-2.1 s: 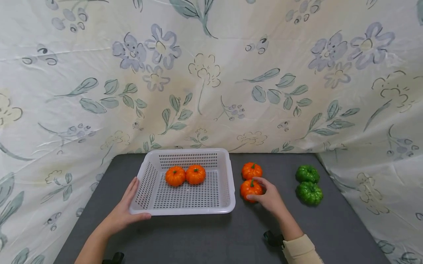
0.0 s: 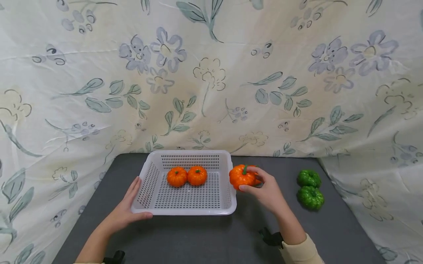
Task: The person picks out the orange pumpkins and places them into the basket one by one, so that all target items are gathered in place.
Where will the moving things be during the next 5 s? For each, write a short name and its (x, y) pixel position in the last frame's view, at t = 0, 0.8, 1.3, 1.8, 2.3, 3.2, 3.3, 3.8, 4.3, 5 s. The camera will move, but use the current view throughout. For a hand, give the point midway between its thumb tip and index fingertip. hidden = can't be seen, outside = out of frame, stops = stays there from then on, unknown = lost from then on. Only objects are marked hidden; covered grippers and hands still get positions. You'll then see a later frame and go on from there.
small orange pumpkin: (242, 177) (221, 178) (208, 180) (194, 181) (186, 184) (164, 197) (164, 199) (165, 202) stops
left hand: (146, 195) (146, 195) (146, 195) (146, 196) (146, 197) (137, 197) stops
right hand: (245, 177) (222, 178) (208, 180) (193, 181) (184, 185) (162, 200) (162, 201) (165, 204) (165, 194) (172, 183)

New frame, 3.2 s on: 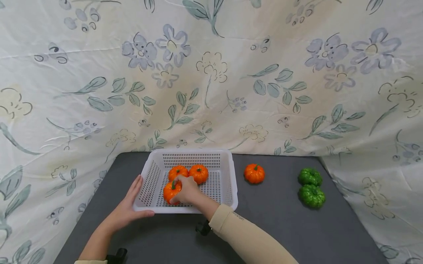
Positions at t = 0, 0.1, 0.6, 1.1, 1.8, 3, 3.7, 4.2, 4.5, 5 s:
right hand: (172, 195) (172, 196) (175, 198) (175, 189) (183, 177) (214, 165) (235, 165) (253, 164) (259, 165) (260, 167)

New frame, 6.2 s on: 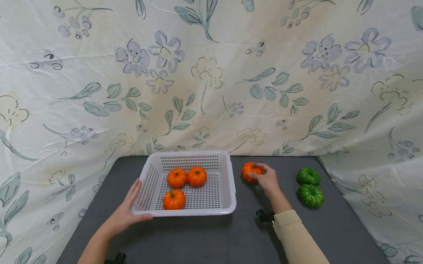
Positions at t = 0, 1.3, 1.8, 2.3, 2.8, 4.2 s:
small orange pumpkin: (252, 172) (245, 167) (235, 167) (220, 174) (210, 178) (196, 193)
right hand: (254, 170) (247, 165) (237, 166) (221, 172) (210, 176) (195, 193)

